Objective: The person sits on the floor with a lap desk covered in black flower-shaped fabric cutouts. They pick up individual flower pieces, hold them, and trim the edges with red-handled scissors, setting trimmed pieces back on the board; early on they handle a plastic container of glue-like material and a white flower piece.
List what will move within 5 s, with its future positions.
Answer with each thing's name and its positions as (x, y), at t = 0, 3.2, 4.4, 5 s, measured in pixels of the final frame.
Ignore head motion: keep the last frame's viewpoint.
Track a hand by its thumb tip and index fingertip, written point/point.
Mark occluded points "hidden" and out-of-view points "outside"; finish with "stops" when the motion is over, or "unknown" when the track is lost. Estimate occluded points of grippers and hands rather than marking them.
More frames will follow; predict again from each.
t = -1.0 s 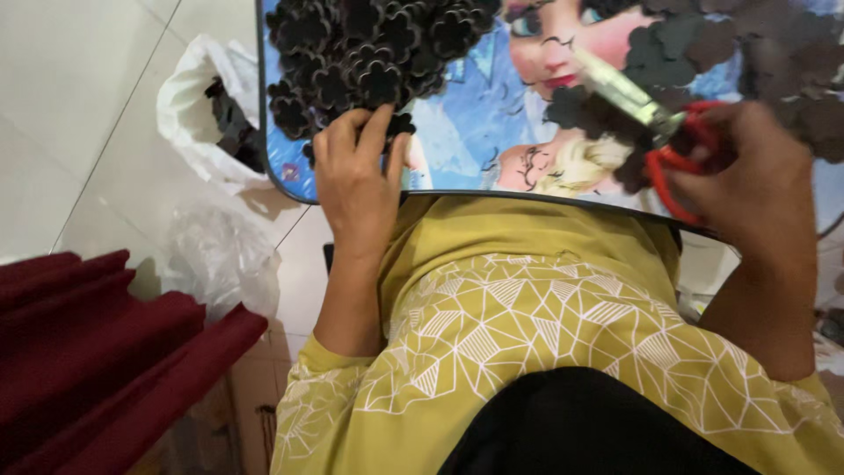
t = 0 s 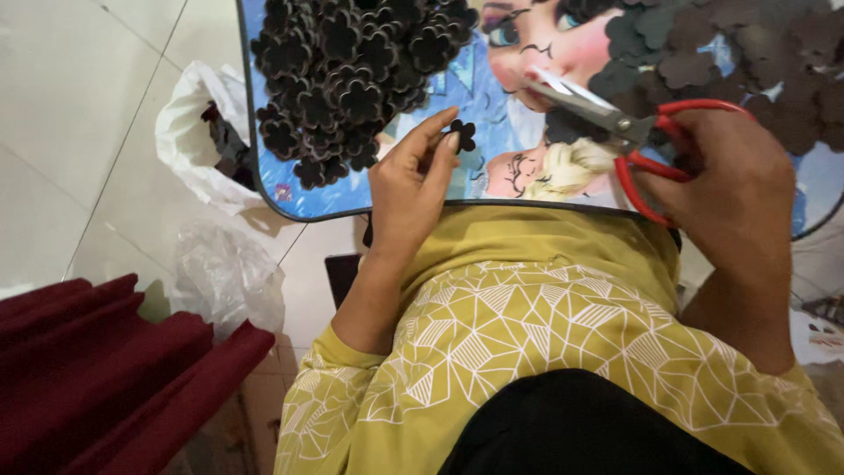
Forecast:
red-handled scissors: (636, 132) (780, 161) stops
clear plastic glue container: hidden outside (633, 126) (643, 123)
small flower cutout, black with a white side: (460, 136) (464, 124) (496, 119) (496, 119)
left hand: (453, 141)/(450, 109) (448, 151)/(456, 119) (559, 173)/(558, 70) (588, 245)/(544, 83)
right hand: (637, 165)/(673, 120) outside (735, 221)/(820, 155) (609, 298)/(645, 200)

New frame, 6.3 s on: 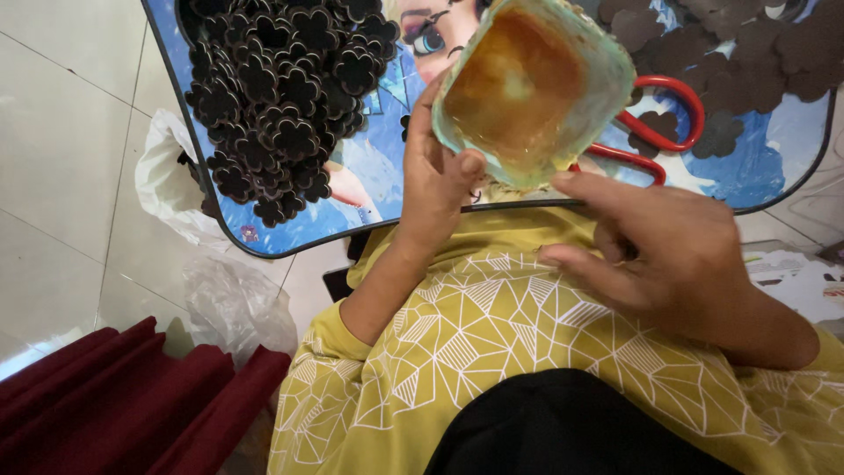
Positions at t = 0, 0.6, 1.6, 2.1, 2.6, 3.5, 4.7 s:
clear plastic glue container: (531, 90) (571, 124) (563, 123) (562, 131) (553, 122) (553, 119) (564, 143)
left hand: (474, 159)/(451, 75) (535, 213)/(503, 97) (536, 195)/(487, 85) (540, 232)/(473, 108) (537, 227)/(465, 97) (535, 222)/(462, 97) (538, 237)/(464, 116)
right hand: (551, 259)/(568, 182) (568, 194)/(543, 153) (592, 169)/(586, 145) (557, 229)/(574, 212) (567, 220)/(556, 175) (550, 218)/(561, 159) (535, 251)/(562, 214)

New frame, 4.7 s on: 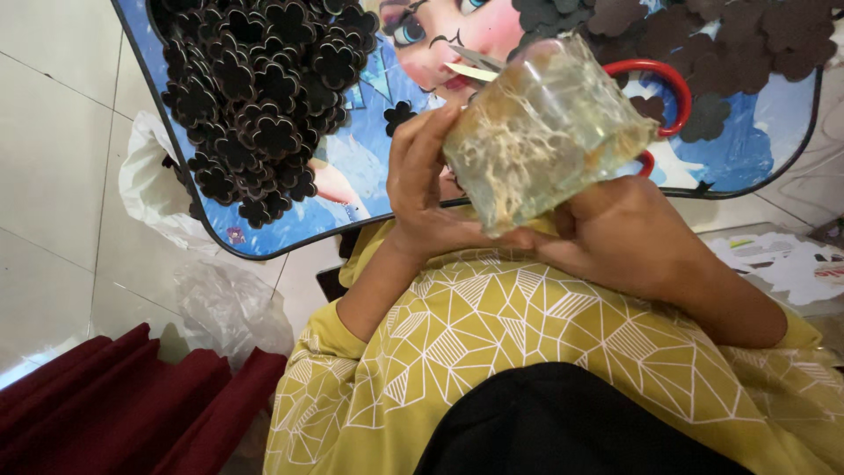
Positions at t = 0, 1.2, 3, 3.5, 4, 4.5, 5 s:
clear plastic glue container: (547, 132) (500, 80) hidden (827, 160) stops
small flower cutout, black with a white side: (400, 117) hidden (343, 109) (436, 126) (567, 150) (563, 151) (559, 156)
left hand: (525, 229)/(446, 107) (481, 164)/(404, 61) (331, 109)/(329, 106) (476, 142)/(465, 83) (545, 156)/(543, 92) (539, 159)/(536, 97) (537, 159)/(532, 105)
right hand: (523, 243)/(550, 205) (626, 227)/(589, 143) unknown

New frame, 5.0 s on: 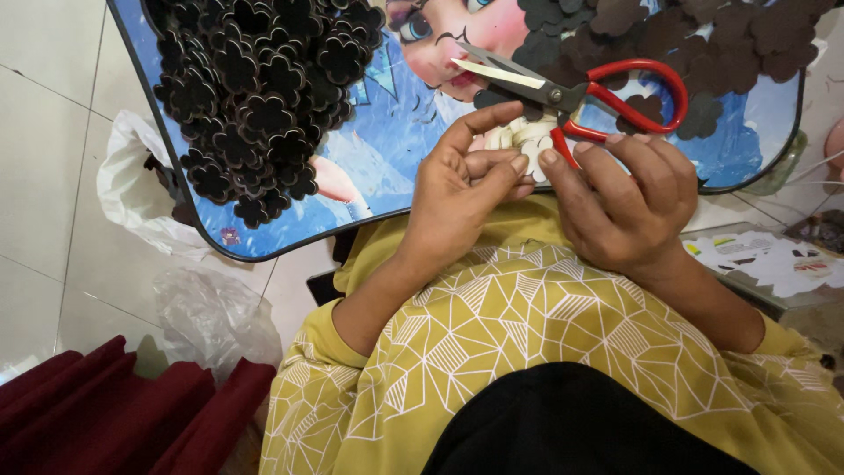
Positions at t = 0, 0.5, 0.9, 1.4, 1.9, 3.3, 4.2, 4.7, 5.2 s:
small flower cutout, black with a white side: (537, 158) (514, 145) (411, 146) (380, 142) (383, 146) (482, 132) (478, 87) (478, 89) (471, 104)
left hand: (516, 163)/(511, 111) (491, 150)/(484, 101) (396, 147)/(398, 109) (373, 139)/(376, 106) (375, 142)/(379, 107) (449, 139)/(458, 87) (450, 98)/(442, 39) (447, 97)/(437, 37) (447, 111)/(447, 65)
right hand: (565, 171)/(545, 150) (717, 159)/(694, 127) (818, 288)/outside (758, 362)/(751, 359) (734, 361)/(737, 356) (587, 183)/(549, 127) (519, 112)/(477, 78) (540, 91)/(507, 61) (538, 139)/(519, 67)

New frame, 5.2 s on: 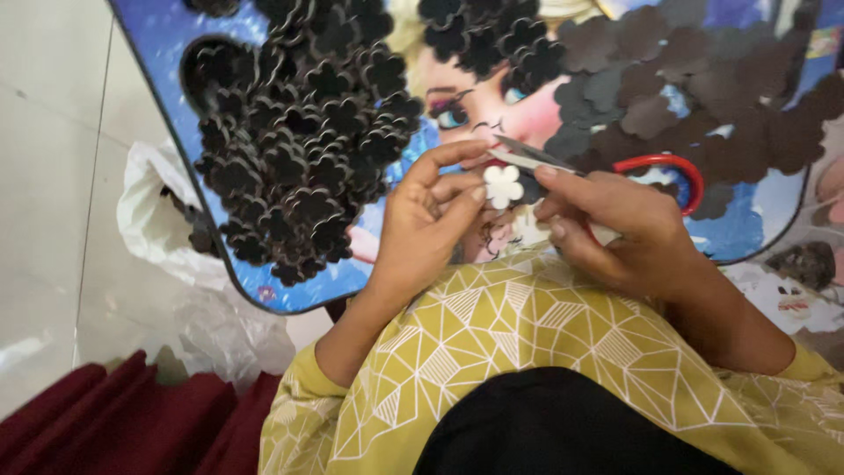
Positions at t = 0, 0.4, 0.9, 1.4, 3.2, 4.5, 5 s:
red-handled scissors: (580, 177) (580, 177) (561, 185) (561, 195) (642, 110) stops
small flower cutout, black with a white side: (502, 186) (484, 180) (431, 177) (417, 186) (404, 158) (408, 161) (412, 163)
left hand: (481, 192)/(481, 148) (469, 187)/(468, 151) (412, 181)/(413, 165) (403, 195)/(397, 166) (391, 165)/(366, 141) (393, 168)/(372, 144) (396, 169)/(380, 150)
right hand: (562, 223)/(550, 168) (730, 132)/(785, 67) (541, 193)/(568, 114) (538, 190)/(564, 118) (729, 166)/outside (834, 113)/outside unknown

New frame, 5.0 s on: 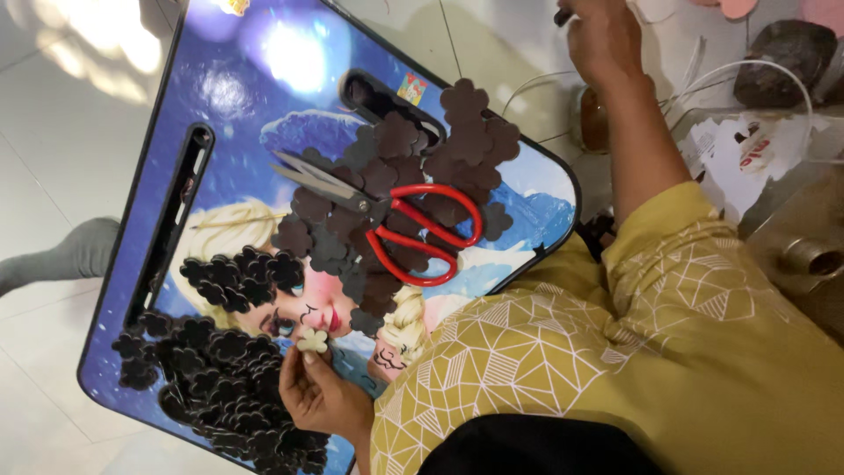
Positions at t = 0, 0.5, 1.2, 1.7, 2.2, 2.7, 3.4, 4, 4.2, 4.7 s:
small dark fabric piece: hidden hidden (370, 346) (349, 338) (354, 343) (367, 327) (373, 344) (377, 377) (375, 379) (389, 377)
left hand: (306, 355)/(290, 350) (304, 368)/(276, 369) (371, 343)/(360, 316) (366, 350)/(334, 318) (366, 357)/(334, 331) (374, 352)/(352, 331) (362, 365)/(362, 353) (370, 390)/(371, 382) (374, 396)/(374, 389) (396, 403)/(365, 388)

